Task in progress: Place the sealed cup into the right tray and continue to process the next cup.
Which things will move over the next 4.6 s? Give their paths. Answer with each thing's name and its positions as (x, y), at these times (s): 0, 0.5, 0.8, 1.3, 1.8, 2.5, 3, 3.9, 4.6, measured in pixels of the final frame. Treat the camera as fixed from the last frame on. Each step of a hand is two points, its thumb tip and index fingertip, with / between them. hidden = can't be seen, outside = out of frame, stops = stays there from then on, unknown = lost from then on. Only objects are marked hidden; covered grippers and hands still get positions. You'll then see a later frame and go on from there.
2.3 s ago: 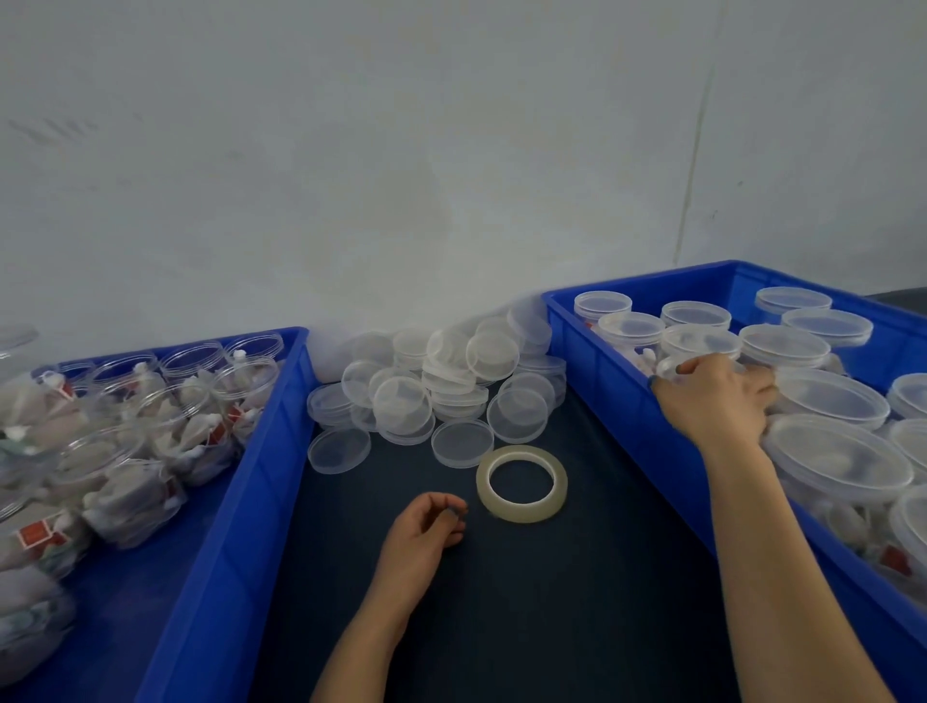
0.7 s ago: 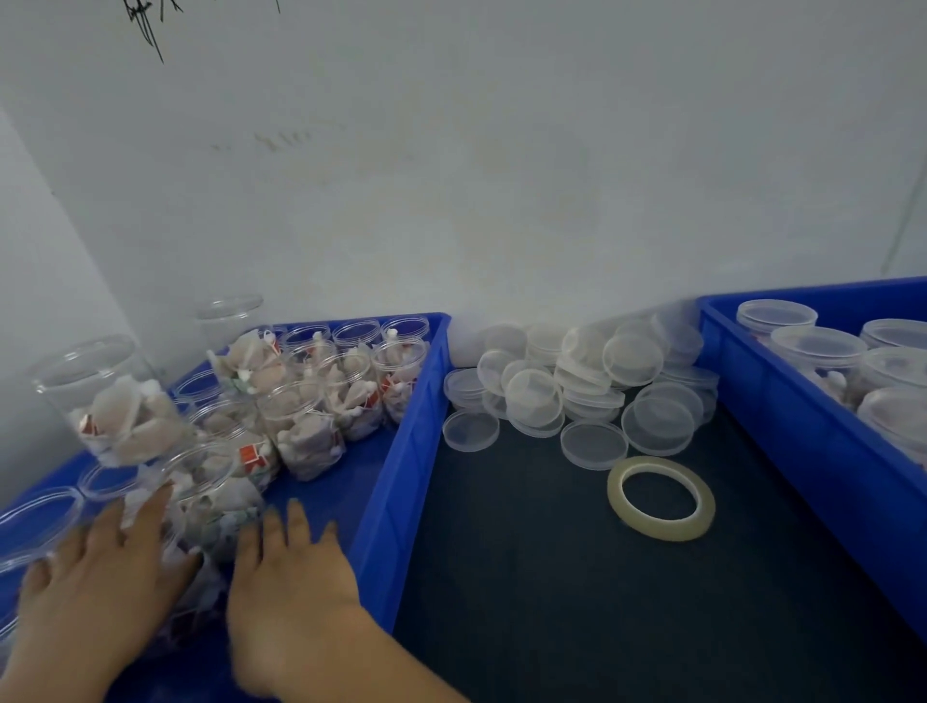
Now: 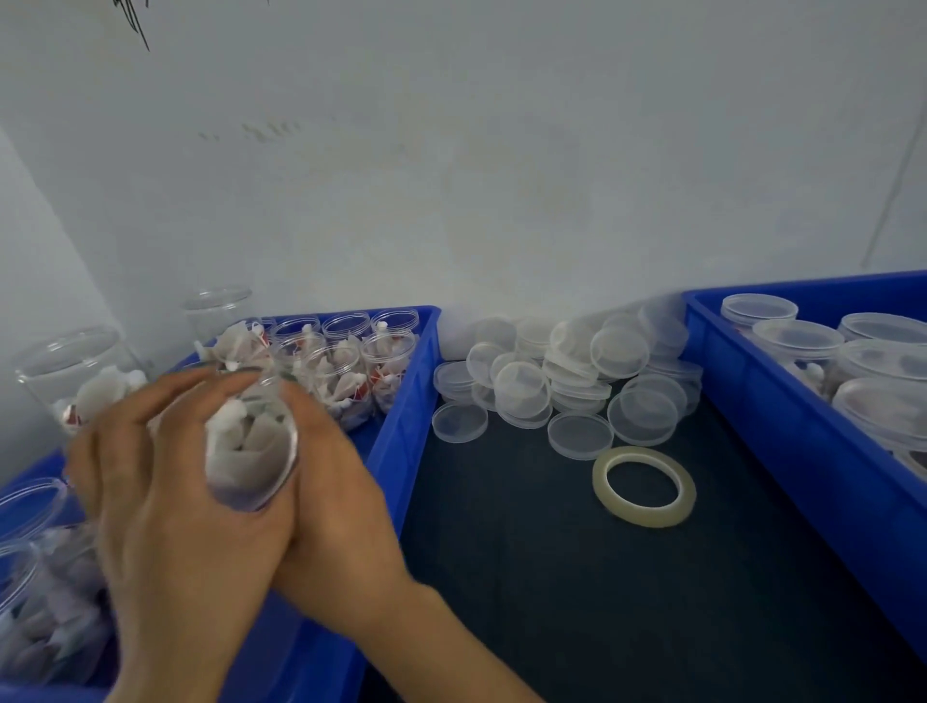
clear plastic cup of tea bags: (249, 461) (539, 501) (548, 497) (551, 497) (554, 492) (554, 501) (553, 500) (560, 497) (569, 518)
translucent round plastic lid: (642, 415) (642, 415) (642, 415) (642, 414) (566, 391) (548, 450) (548, 449) (542, 434) (537, 464)
left hand: (295, 474)/(247, 363) (568, 495)/(545, 432) (577, 482)/(544, 419) (585, 485)/(558, 432) (608, 497)/(510, 402) (590, 484)/(528, 414) (582, 487)/(545, 445) (542, 458)/(514, 404) (566, 481)/(567, 426)
right hand: (229, 490)/(250, 396) (511, 519)/(537, 427) (625, 464)/(621, 424) (662, 429)/(660, 410) (600, 404)/(589, 376) (564, 455)/(553, 407) (523, 524)/(546, 432) (525, 511)/(547, 421) (530, 542)/(528, 442)

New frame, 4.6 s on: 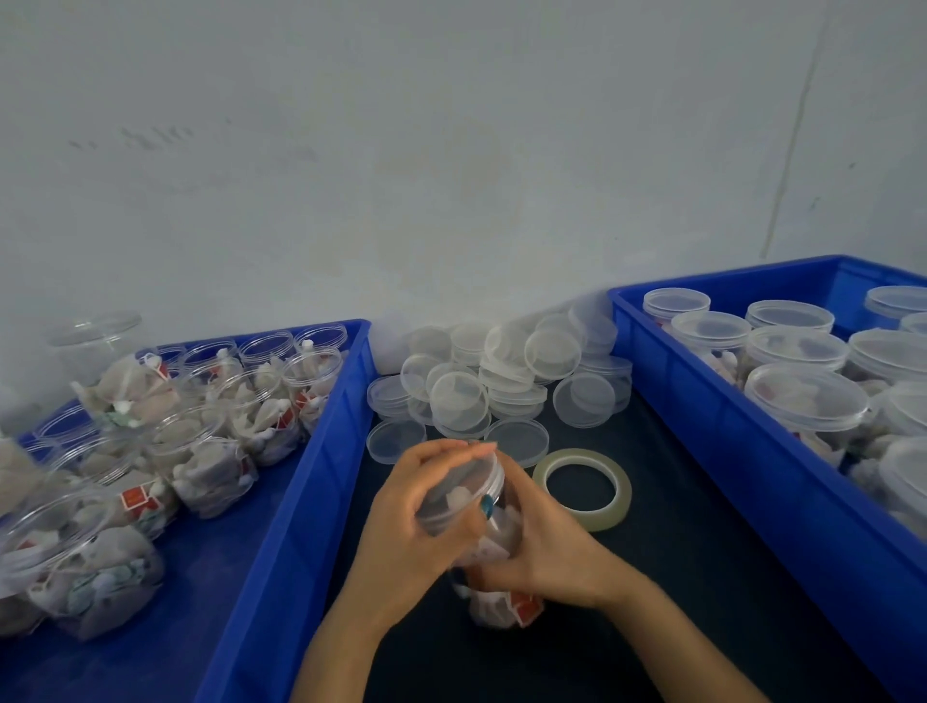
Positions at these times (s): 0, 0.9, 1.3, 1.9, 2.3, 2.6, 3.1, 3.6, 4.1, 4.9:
clear plastic cup of tea bags: (490, 551) (479, 517) (493, 505) stops
translucent round plastic lid: (459, 490) (472, 462) (490, 450) stops
roll of clear tape: (582, 488) (576, 489) (565, 466) (553, 443) (563, 437) (569, 435) (566, 448) (611, 428) (604, 432) (598, 430)
left hand: (492, 504)/(493, 443) (513, 484)/(497, 443) (492, 450)/(484, 414) (522, 474)/(504, 464) (531, 491)/(519, 481) (528, 489)/(489, 460) (509, 475)/(485, 482) (429, 504)/(413, 516) (431, 493)/(417, 502) (482, 484)/(464, 421)
right hand: (464, 571)/(456, 462) (563, 508)/(571, 473) (571, 484)/(569, 485) (557, 501)/(544, 462) (563, 491)/(550, 454) (565, 487)/(552, 452) (558, 478)/(570, 461) (586, 456)/(616, 465) (578, 451)/(609, 465) (576, 447)/(597, 454)

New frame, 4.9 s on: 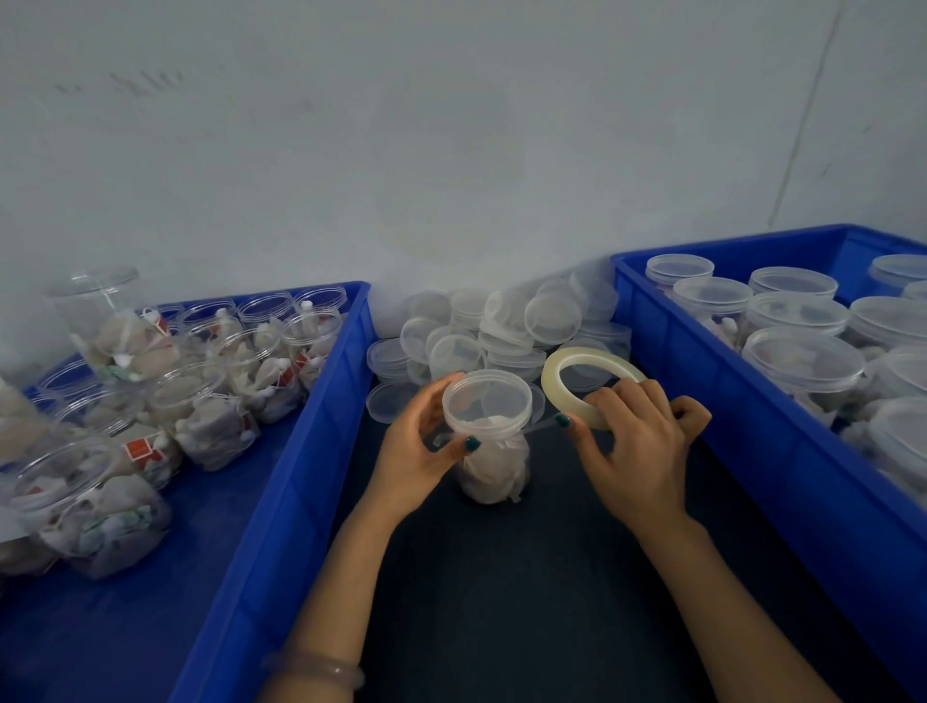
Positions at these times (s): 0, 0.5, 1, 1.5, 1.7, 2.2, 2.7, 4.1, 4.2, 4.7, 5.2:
clear plastic cup of tea bags: (491, 451) (490, 456) (511, 472) (514, 470) (517, 473) (511, 471) (512, 476) (499, 489) (500, 486) (502, 482) (521, 491)
translucent round plastic lid: (487, 401) (489, 405) (508, 411) (514, 415) (520, 418) (511, 415) (513, 425) (496, 436) (496, 427) (500, 429) (520, 431)
roll of clear tape: (595, 387) (592, 386) (587, 391) (582, 388) (583, 394) (579, 387) (585, 395) (583, 407) (580, 409) (589, 399) (587, 394)
left hand: (480, 439)/(463, 379) (445, 361)/(467, 356) (571, 423)/(535, 369) (554, 447)/(543, 376) (551, 453)/(552, 384) (557, 445)/(507, 374) (520, 473)/(530, 380) (534, 480)/(524, 368) (552, 456)/(510, 372) (532, 476)/(520, 382) (608, 473)/(553, 380)
right hand: (573, 404)/(594, 413) (576, 404)/(588, 411) (575, 414)/(584, 419) (561, 425)/(568, 421) (558, 430)/(557, 411) (577, 423)/(553, 411) (560, 437)/(580, 428) (543, 439)/(573, 448) (537, 451)/(563, 445) (555, 429)/(592, 442) (554, 445)/(576, 435)

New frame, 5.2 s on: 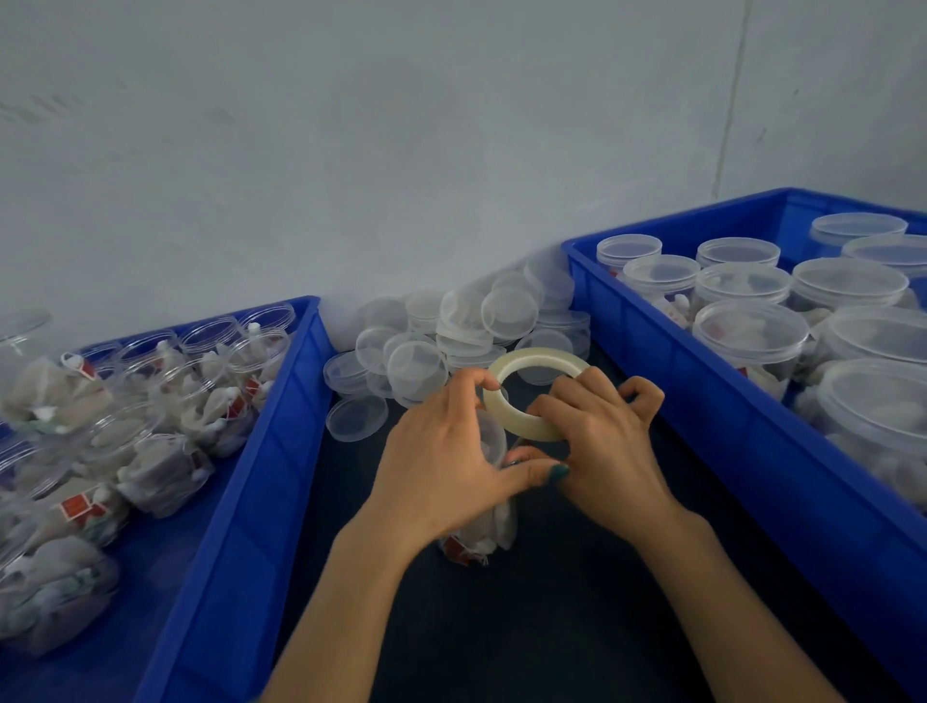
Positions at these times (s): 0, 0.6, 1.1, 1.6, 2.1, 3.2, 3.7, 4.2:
clear plastic cup of tea bags: (478, 504) (472, 499) (481, 503) (506, 548) (501, 523) (756, 315) (821, 329) (809, 342)
translucent round plastic lid: (474, 441) (463, 434) (480, 440) (519, 477) (503, 457) (842, 232) (917, 247) (827, 290)
roll of clear tape: (539, 393) (533, 400) (531, 381) (567, 348) (563, 434) (554, 447) stops
left hand: (563, 476)/(502, 382) (514, 447)/(469, 346) (520, 435)/(490, 407) (553, 491)/(528, 461) (527, 414)/(510, 432) (474, 484)/(493, 473) (475, 487)/(493, 477) (478, 489)/(495, 481)
right hand: (513, 448)/(534, 435) (520, 431)/(521, 430) (529, 408)/(527, 426) (558, 353)/(553, 368) (548, 460)/(530, 458) (843, 209)/outside (860, 220)/outside (747, 315)/(926, 238)

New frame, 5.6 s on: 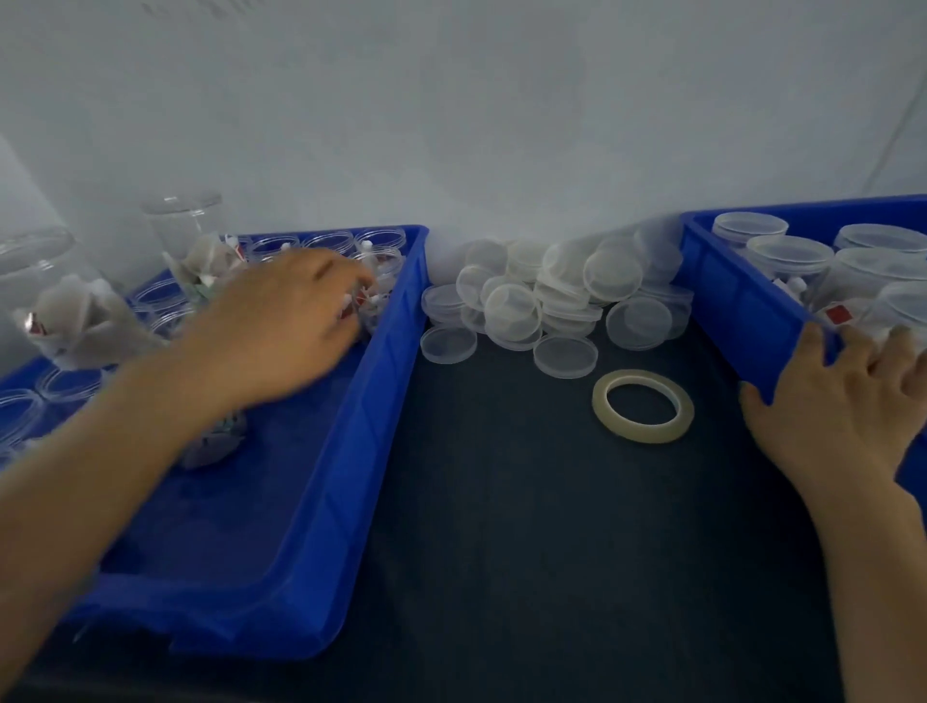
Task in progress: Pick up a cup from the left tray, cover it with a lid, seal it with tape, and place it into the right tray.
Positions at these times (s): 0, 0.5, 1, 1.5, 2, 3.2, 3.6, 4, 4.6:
clear plastic cup of tea bags: hidden (285, 353) (277, 356) (267, 357) (306, 268) (564, 405) (560, 406) (563, 403) (576, 405)
translucent round plastic lid: (565, 355) (565, 355) (565, 355) (565, 355) (565, 355) (517, 367) (487, 323) (568, 352) (577, 355)
left hand: (351, 318)/(362, 278) (308, 326)/(295, 280) (311, 302)/(292, 299) (281, 345)/(235, 306) (335, 280)/(287, 174) (532, 373)/(530, 367) (451, 297)/(476, 294) (545, 323)/(566, 298) (627, 357)/(606, 316)
right hand: (744, 388)/(836, 325) (755, 394)/(833, 323) (758, 400)/(831, 334) (663, 409)/(652, 362) (498, 415)/(496, 349) (547, 449)/(559, 371) (538, 449)/(567, 375) (538, 441)/(569, 365) (537, 434)/(558, 365)

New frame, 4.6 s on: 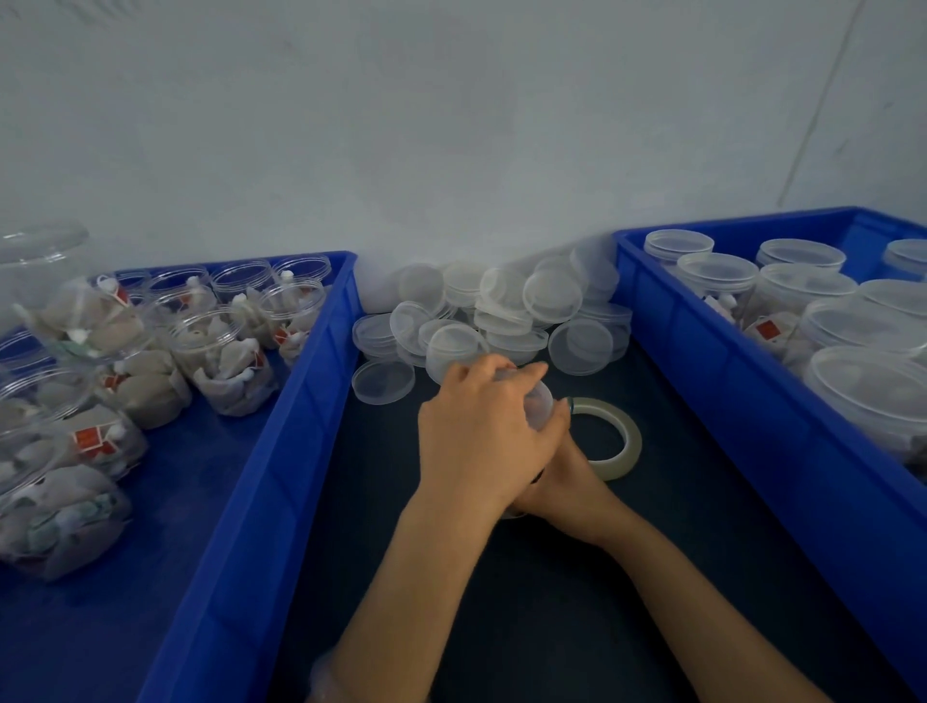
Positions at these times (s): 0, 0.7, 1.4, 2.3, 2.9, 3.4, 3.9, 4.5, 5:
roll of clear tape: (594, 438) (594, 438) (594, 438) (594, 438) (591, 434) (576, 386) (584, 365) (588, 361) (584, 374)
clear plastic cup of tea bags: (519, 452) (501, 502) (504, 499) (519, 515) (524, 478) (522, 433) stops
translucent round plastic lid: (514, 399) (483, 406) (477, 405) (482, 421) (528, 423) (518, 402) (518, 402) (518, 402) hidden
left hand: (567, 398)/(543, 351) (528, 414)/(540, 381) (520, 386)/(529, 366) (489, 408)/(523, 382) (572, 426)/(559, 395) (560, 393)/(572, 360) (554, 380)/(539, 378) (572, 394)/(529, 368) (551, 378)/(525, 391)
right hand: (479, 486)/(498, 404) (489, 489)/(468, 464) (476, 478)/(466, 449) (529, 427)/(469, 442) (556, 470)/(581, 459) (603, 395)/(571, 400) (586, 425)/(568, 399) (581, 402)/(568, 384) (564, 401)/(571, 377)

